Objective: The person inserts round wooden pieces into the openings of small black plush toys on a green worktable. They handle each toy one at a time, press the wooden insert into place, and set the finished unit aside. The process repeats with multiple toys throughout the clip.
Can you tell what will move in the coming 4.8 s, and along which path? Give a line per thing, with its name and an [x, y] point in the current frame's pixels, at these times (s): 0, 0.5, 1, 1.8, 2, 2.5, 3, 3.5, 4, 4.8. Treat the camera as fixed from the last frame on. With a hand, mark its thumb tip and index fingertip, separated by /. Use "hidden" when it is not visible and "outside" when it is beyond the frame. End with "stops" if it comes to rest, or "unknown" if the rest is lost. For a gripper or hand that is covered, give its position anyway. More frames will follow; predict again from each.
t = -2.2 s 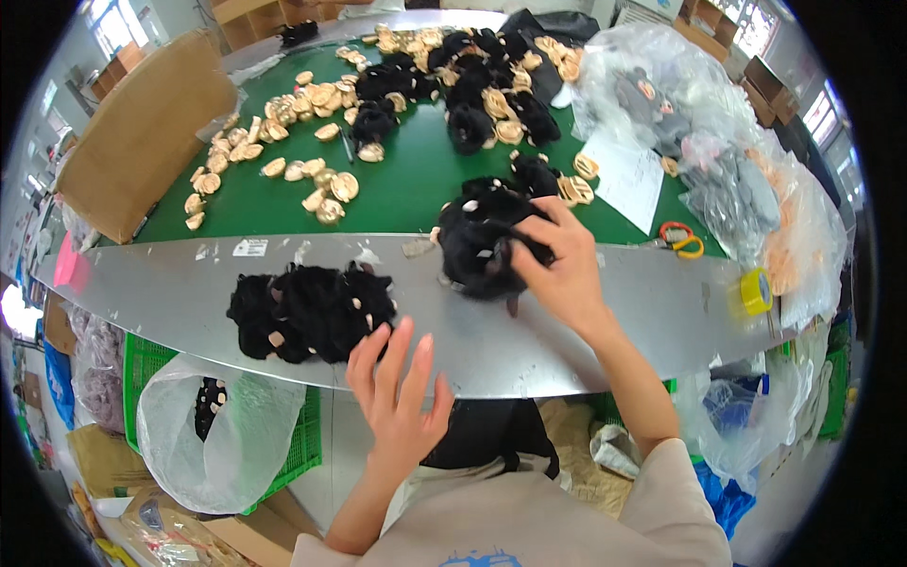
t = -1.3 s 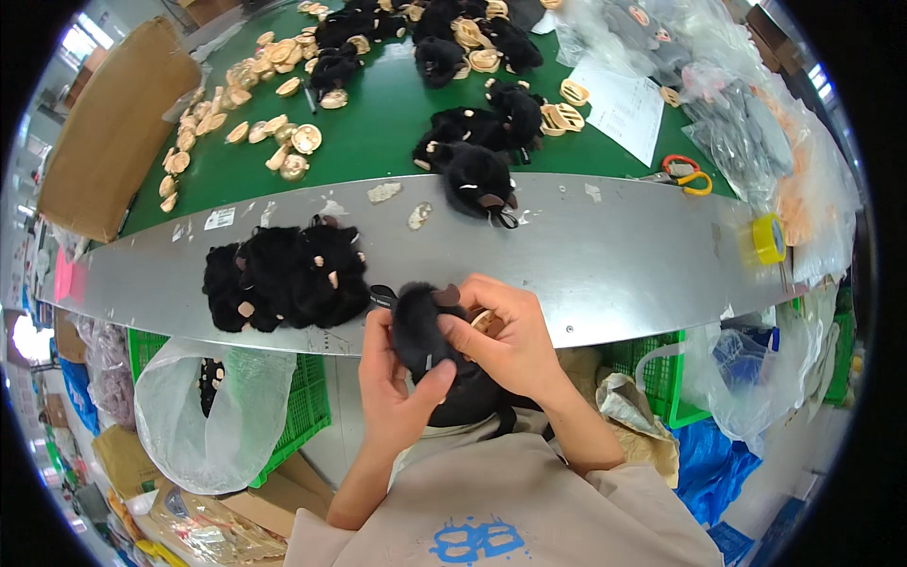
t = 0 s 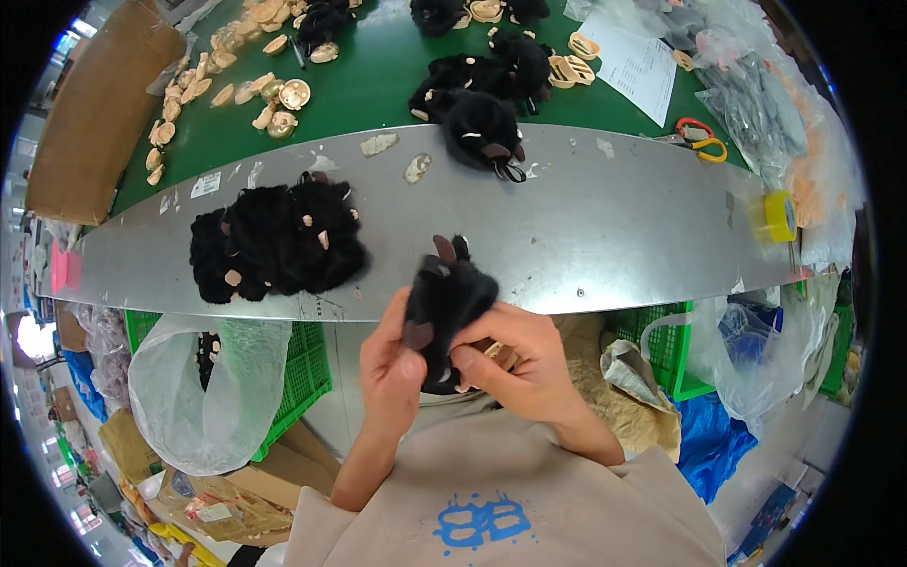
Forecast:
black plush toy with brown horns: [445, 312] [421, 333] [419, 327] [412, 350] [411, 350] [409, 343] [403, 336] [423, 339] [456, 350] [446, 339]
round gold and beige domed insert: [497, 354] [509, 336] [502, 324] [500, 343] [497, 346] [493, 358] [456, 334] [468, 350] [501, 326] [496, 308]
left hand: [427, 361]/[425, 298] [366, 310]/[389, 280] [408, 353]/[391, 297] [412, 353]/[406, 308] [404, 349]/[399, 307] [417, 342]/[403, 295] [415, 323]/[414, 316] [420, 333]/[420, 306] [434, 358]/[431, 328] [389, 329]/[416, 301]
right hand: [459, 355]/[454, 350] [489, 335]/[482, 306] [481, 327]/[479, 289] [472, 346]/[471, 312] [471, 348]/[467, 319] [464, 359]/[461, 326] [436, 332]/[446, 294] [436, 356]/[444, 312] [480, 344]/[474, 300] [481, 321]/[470, 289]

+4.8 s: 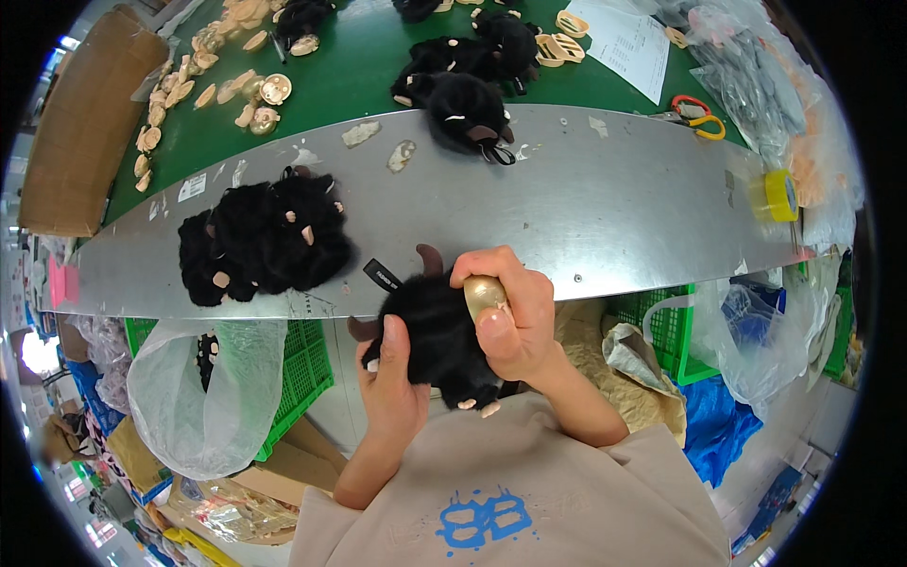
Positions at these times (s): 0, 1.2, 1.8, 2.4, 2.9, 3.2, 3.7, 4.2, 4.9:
black plush toy with brown horns: [437, 333] [438, 344] [413, 331] [418, 349] [418, 335] [416, 326] [408, 322] [416, 337] [434, 337]
round gold and beige domed insert: [486, 299] [466, 308] [464, 329] [468, 334] [463, 329] [461, 327] [448, 336] [460, 333] [482, 323]
left hand: [378, 325]/[406, 294] [439, 383]/[442, 337] [442, 353]/[421, 312] [392, 350]/[399, 310] [425, 341]/[410, 307] [420, 322]/[405, 298] [416, 329]/[399, 307] [400, 338]/[404, 318] [426, 334]/[421, 312]
right hand: [470, 314]/[459, 280] [445, 323]/[438, 284] [459, 348]/[444, 294] [455, 342]/[448, 295] [449, 337]/[447, 291] [448, 339]/[448, 291] [432, 358]/[436, 296] [437, 356]/[451, 295] [455, 343]/[476, 290]

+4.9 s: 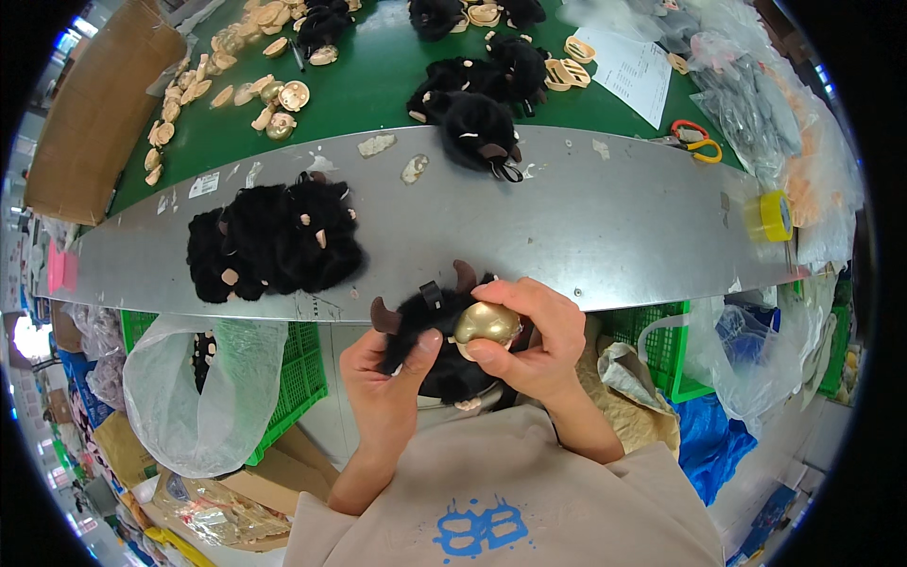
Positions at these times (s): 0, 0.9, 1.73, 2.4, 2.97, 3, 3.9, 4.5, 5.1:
black plush toy with brown horns: [439, 340] [437, 326] [437, 353] [420, 351] [419, 344] [420, 343] [421, 361] [457, 395] [459, 365]
round gold and beige domed insert: [486, 327] [460, 307] [470, 342] [446, 370] [442, 358] [441, 357] [445, 382] hidden hidden
left hand: [432, 337]/[427, 317] [443, 318]/[431, 309] [427, 366]/[424, 318] [419, 366]/[413, 326] [421, 368]/[402, 333] [422, 370]/[402, 333] [422, 384]/[410, 345] [453, 411]/[434, 379] [455, 372]/[431, 362]
right hand: [459, 347]/[482, 296] [472, 307]/[461, 272] [489, 360]/[451, 300] [453, 404]/[431, 301] [452, 382]/[428, 318] [454, 380]/[430, 318] [453, 407]/[424, 342] [454, 411]/[473, 397] [453, 364]/[474, 353]

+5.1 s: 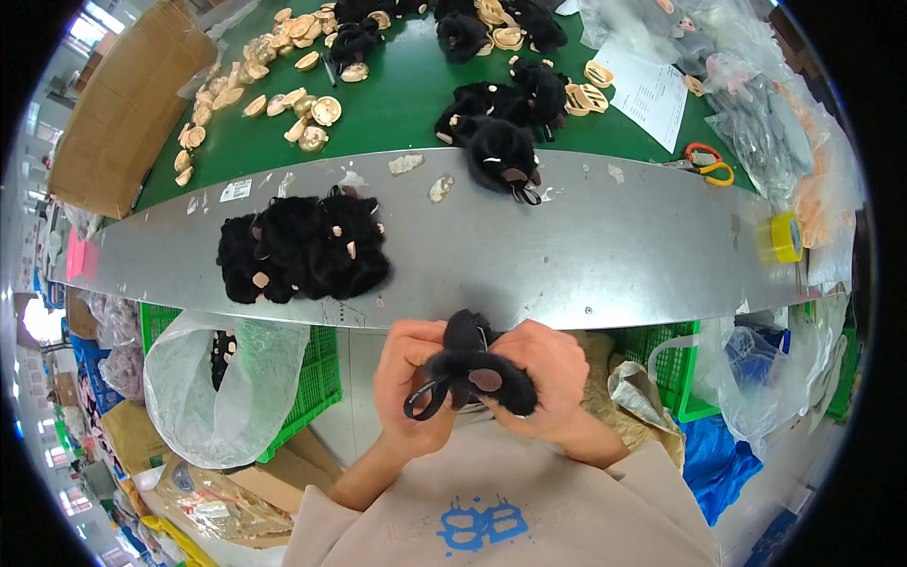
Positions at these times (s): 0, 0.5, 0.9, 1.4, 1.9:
black plush toy with brown horns: [475, 371] [418, 367] [398, 380] [443, 395] [439, 384]
left hand: [471, 378]/[449, 367] [437, 369]/[404, 372] [416, 408]/[356, 361] [432, 393]/[414, 407] [424, 382]/[414, 362]
right hand: [470, 370]/[489, 360] [440, 387]/[447, 361] [435, 399]/[429, 384] [457, 385]/[447, 370] [456, 388]/[441, 365]

